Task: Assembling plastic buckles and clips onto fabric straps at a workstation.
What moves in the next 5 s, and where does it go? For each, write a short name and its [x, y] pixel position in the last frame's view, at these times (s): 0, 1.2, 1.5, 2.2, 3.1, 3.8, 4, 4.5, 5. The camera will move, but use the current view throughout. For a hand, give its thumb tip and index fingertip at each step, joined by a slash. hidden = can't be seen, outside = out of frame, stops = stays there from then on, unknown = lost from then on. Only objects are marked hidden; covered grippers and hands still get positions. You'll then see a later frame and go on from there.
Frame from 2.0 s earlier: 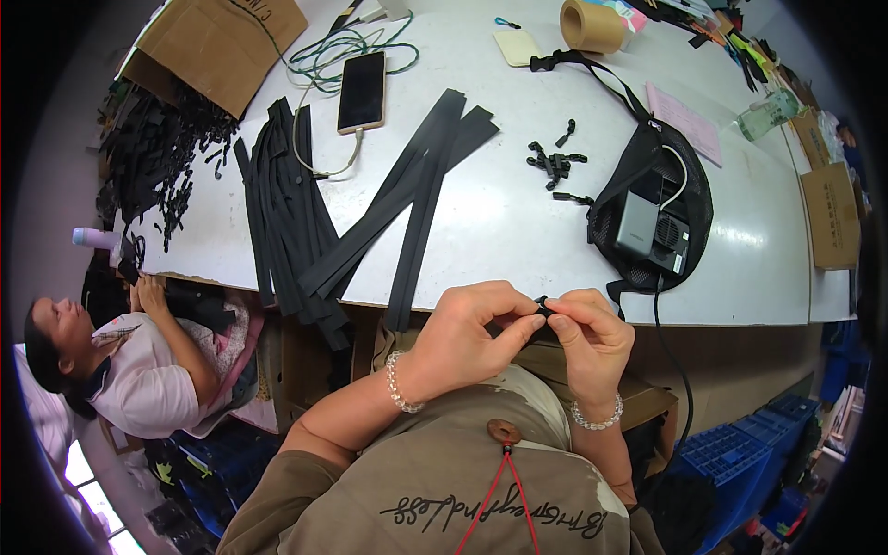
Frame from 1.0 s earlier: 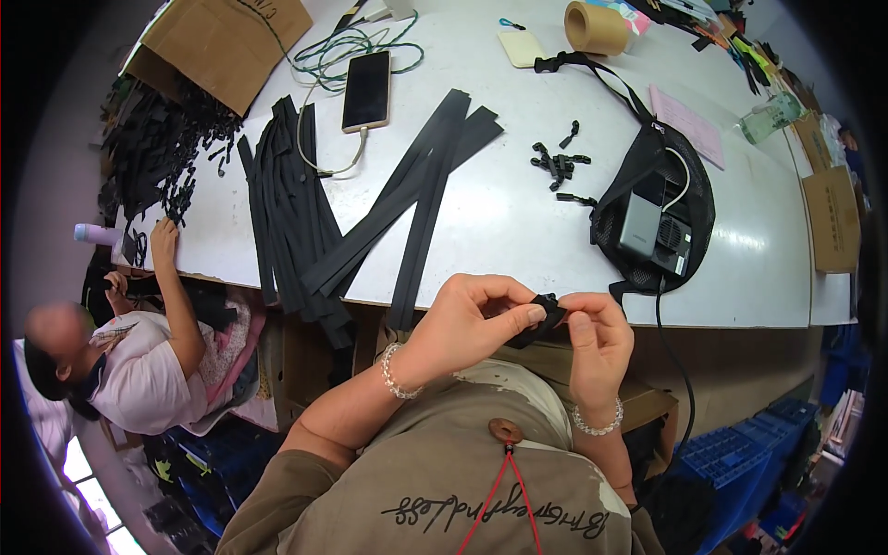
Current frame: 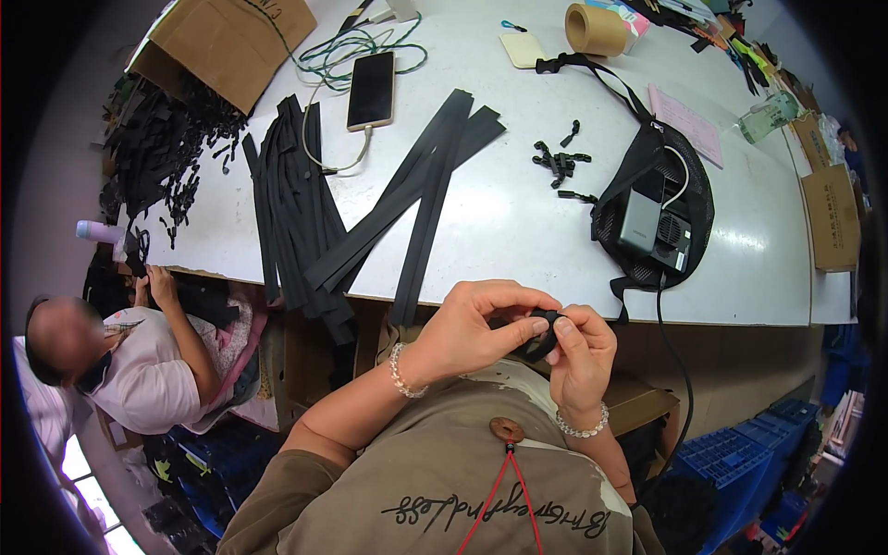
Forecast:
black zipper strap: [534, 341] [508, 346] [508, 348] [505, 349] [509, 343] [523, 339] [537, 343] [552, 354] [541, 362]
small black slider clip: [549, 318] [525, 319] [525, 320] [531, 323] [562, 302] [556, 294] [554, 292] [550, 287] [550, 294]
left hand: [545, 328]/[556, 308] [517, 321]/[516, 321] [514, 321]/[517, 320] [521, 337]/[523, 328] [552, 309]/[560, 296] [568, 277]/[554, 287] [561, 274]/[548, 289] [560, 266]/[552, 287] [567, 265]/[558, 288]
right hand: [563, 322]/[556, 322] [534, 323]/[532, 325] [534, 322]/[533, 326] [542, 335]/[542, 331] [558, 309]/[545, 293] [561, 297]/[548, 291] [557, 298]/[545, 294] [559, 295]/[543, 298] [557, 302]/[542, 302]

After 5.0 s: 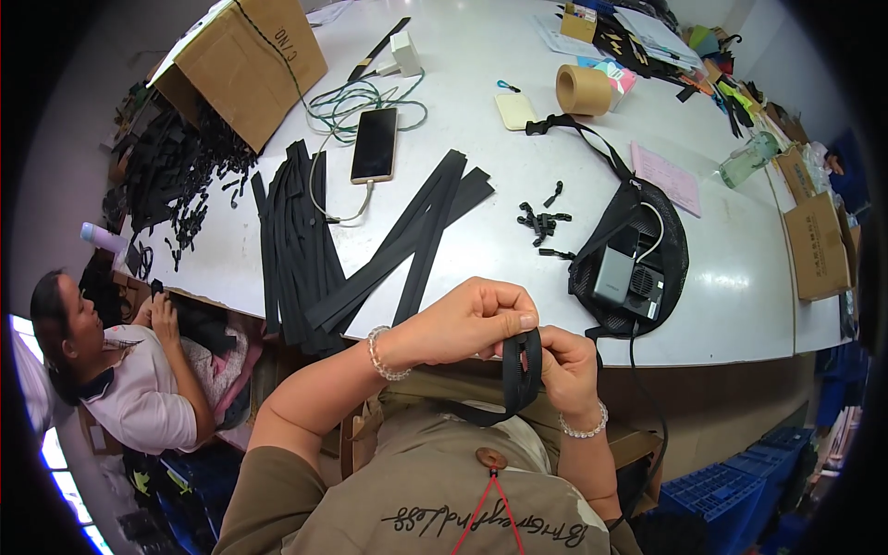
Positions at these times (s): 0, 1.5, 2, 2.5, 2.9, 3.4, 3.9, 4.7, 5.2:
black zipper strap: [516, 402] [519, 379] [509, 342] [299, 245] [291, 246] hidden hidden hidden hidden
black zipper strap: [429, 240] [429, 240] [429, 240] [429, 240] [423, 254] [426, 258] [514, 356] [517, 375] [483, 297]
black zipper strap: [398, 250] [398, 250] [398, 250] [398, 250] [398, 250] [407, 264] [421, 261] stops
small black slider clip: [524, 343] [524, 337] [510, 360] hidden hidden hidden hidden hidden hidden
left hand: [538, 317]/[531, 337] [526, 283]/[534, 290] [488, 234]/[508, 247] [300, 204]/[306, 207] [433, 260]/[406, 240] [435, 268]/[422, 250] [503, 386]/[493, 375] [538, 306]/[547, 305] [432, 200]/[439, 202]
right hand: [530, 349]/[517, 350] [534, 347]/[521, 350] [520, 367]/[511, 363] [511, 359]/[508, 344] [516, 361]/[511, 352] [511, 355]/[504, 352] [560, 303]/[572, 271] [531, 360]/[562, 316] [512, 390]/[507, 358]

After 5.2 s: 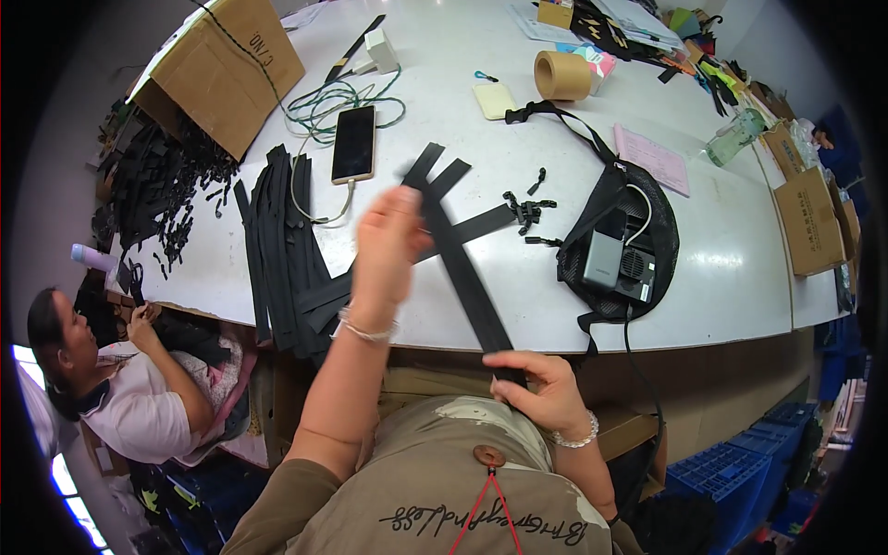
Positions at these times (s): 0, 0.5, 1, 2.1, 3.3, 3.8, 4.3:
black zipper strap: [469, 289] [525, 383] [525, 383] [537, 391] [532, 397] stops
small black slider clip: [542, 241] [542, 241] [542, 241] [549, 240] [534, 319] [534, 330] [530, 331]
left hand: [412, 194]/[419, 195] [368, 404]/[398, 395] [535, 347]/[543, 332] [549, 239]/[554, 229] [529, 328]/[533, 311] [524, 335]/[533, 322] [520, 338]/[531, 329]
right hand: [506, 381]/[499, 349] [657, 310]/[668, 289] [554, 342]/[562, 314] [553, 322]/[559, 321] [551, 343]/[548, 339] [543, 343]/[541, 343] [538, 340]/[536, 340]

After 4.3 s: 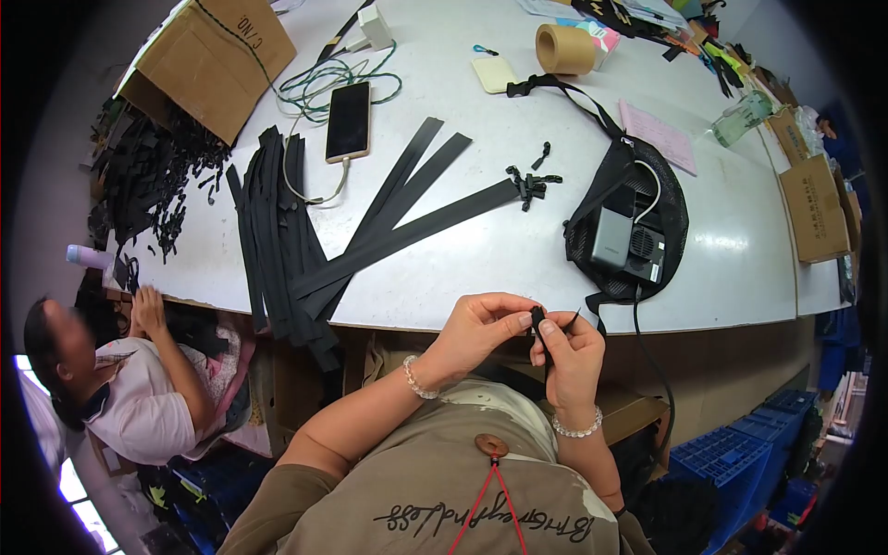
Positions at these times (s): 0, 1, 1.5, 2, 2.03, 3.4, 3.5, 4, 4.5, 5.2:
black zipper strap: [534, 380] [528, 380] [523, 380] [522, 379] [521, 380] [519, 377] [518, 377] [513, 376] [523, 376] [534, 358]
small black slider clip: [537, 314] [537, 315] [537, 319] [539, 319] [539, 319] [534, 315] [533, 315] [528, 315] [529, 302] [553, 299]
left hand: [527, 321]/[538, 311] [527, 318]/[538, 310] [528, 324]/[539, 318] [530, 325]/[538, 320] [530, 325]/[538, 320] [526, 317]/[533, 312] [525, 319]/[532, 313] [523, 320]/[530, 317] [524, 299]/[524, 294] [537, 317]/[542, 303]
right hand: [545, 323]/[544, 323] [546, 331]/[541, 344] [545, 333]/[538, 346] [551, 332]/[544, 348] [551, 332]/[544, 348] [546, 327]/[539, 341] [545, 327]/[538, 341] [541, 325]/[533, 339] [547, 310]/[543, 282] [557, 308]/[561, 287]

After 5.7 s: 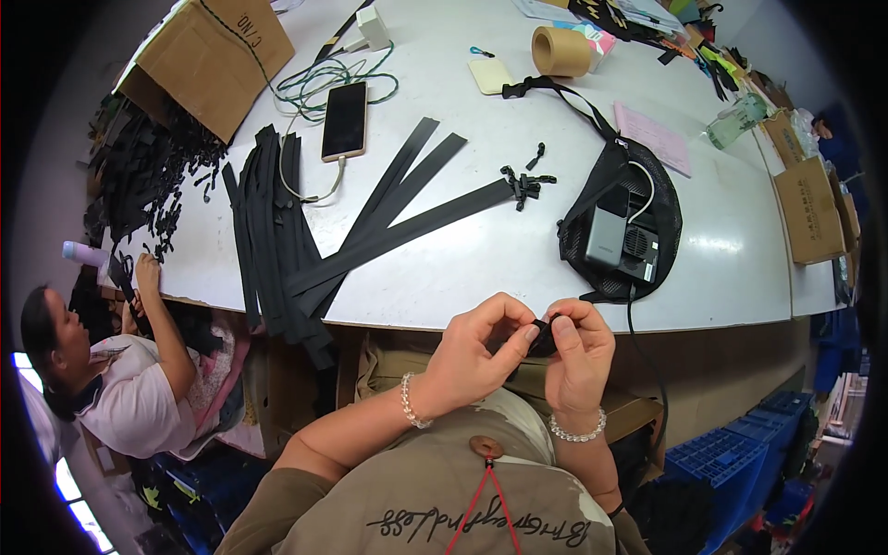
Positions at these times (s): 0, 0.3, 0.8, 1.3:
right hand: [560, 321]/[558, 312] [559, 322]/[555, 307] [550, 328]/[552, 314] [543, 330]/[545, 316]

